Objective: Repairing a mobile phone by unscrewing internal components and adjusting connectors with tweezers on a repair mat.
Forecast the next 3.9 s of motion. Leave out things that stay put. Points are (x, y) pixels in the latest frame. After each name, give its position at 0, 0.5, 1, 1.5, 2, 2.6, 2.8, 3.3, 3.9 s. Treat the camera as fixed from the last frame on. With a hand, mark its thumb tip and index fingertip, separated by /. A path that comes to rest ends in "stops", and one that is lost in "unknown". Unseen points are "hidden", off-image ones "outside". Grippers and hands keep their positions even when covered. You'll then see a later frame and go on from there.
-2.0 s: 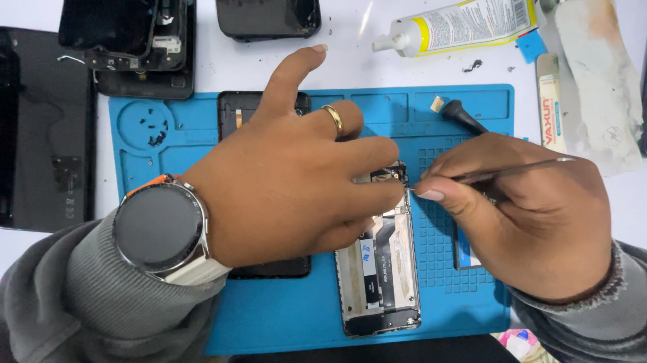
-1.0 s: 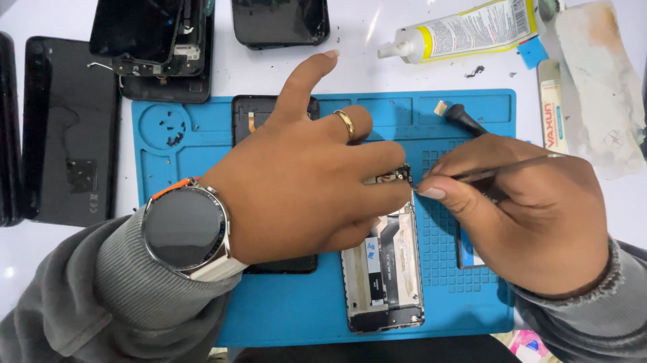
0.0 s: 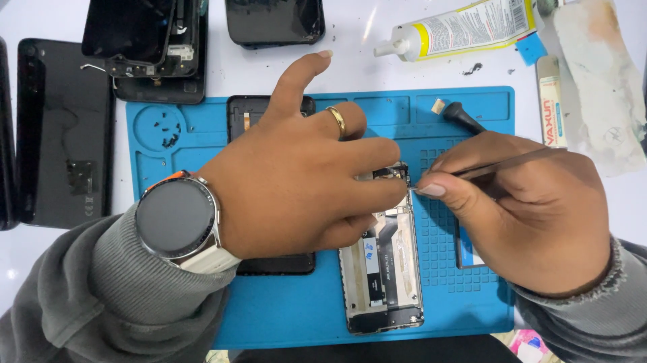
right hand: (429, 178)/(435, 178) (428, 178)/(439, 182) (434, 178)/(445, 178) (440, 171)/(449, 171) (428, 175)/(439, 180) (428, 182)/(433, 182) stops

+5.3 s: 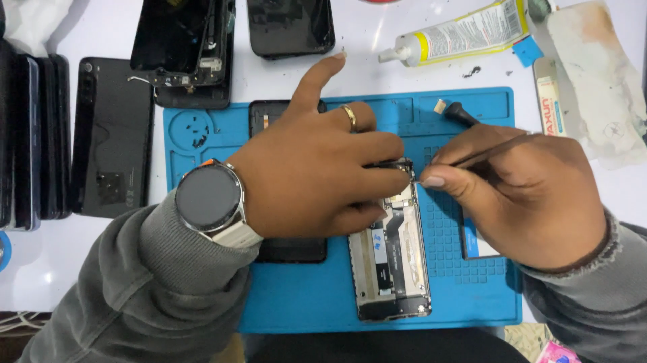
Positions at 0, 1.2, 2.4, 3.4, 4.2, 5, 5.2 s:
metal tweezers: (479, 157) (478, 158) (480, 164) (478, 159) (486, 160) (495, 151) (491, 152)
left hand: (387, 198)/(397, 186) (389, 197)/(384, 195) (384, 207)/(392, 187) (382, 211)/(393, 188) (386, 206)/(402, 187) (385, 212)/(395, 190) (386, 211)/(397, 187)

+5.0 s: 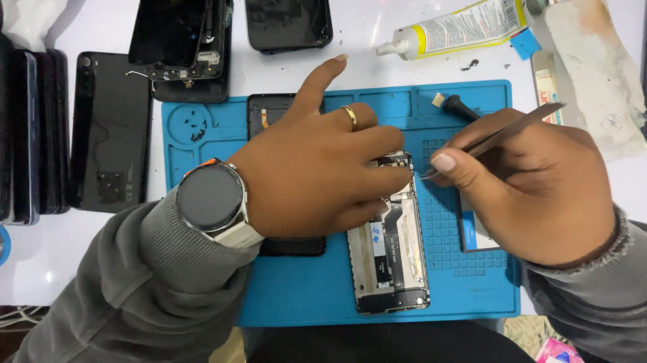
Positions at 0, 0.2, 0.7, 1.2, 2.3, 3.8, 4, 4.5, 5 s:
metal tweezers: (492, 140) (487, 141) (480, 146) (482, 142) (482, 146) (483, 146) (485, 144) (584, 96) (505, 159)
right hand: (441, 157)/(447, 160) (435, 162)/(442, 165) (432, 167)/(436, 166) (435, 166)/(437, 162) (432, 166)/(440, 162) (433, 164)/(438, 165) (434, 163)/(437, 163) (524, 89)/(514, 113) (486, 202)/(491, 148)

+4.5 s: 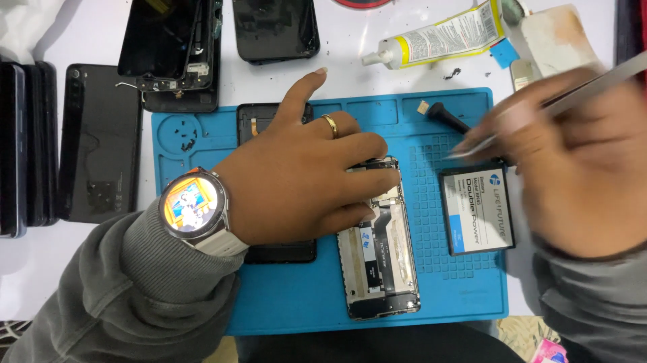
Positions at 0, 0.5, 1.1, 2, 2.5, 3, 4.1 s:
metal tweezers: (556, 107) (490, 165) (494, 144) (525, 110) (514, 117) (490, 120) (486, 150)
black-handled screwdriver: (458, 125) (458, 125) (471, 119) (511, 87) stops
left hand: (368, 210)/(386, 183) (368, 208)/(387, 186) (367, 201)/(362, 184) (373, 180)/(361, 174) (382, 162)/(373, 175) (373, 168)/(364, 177) (341, 220)/(327, 191)
right hand: (500, 100)/(493, 123) (472, 207)/(476, 155) (469, 173)/(495, 146) (498, 117)/(518, 101) (485, 123)/(506, 110) (472, 137)/(489, 109) (463, 167)/(454, 140)

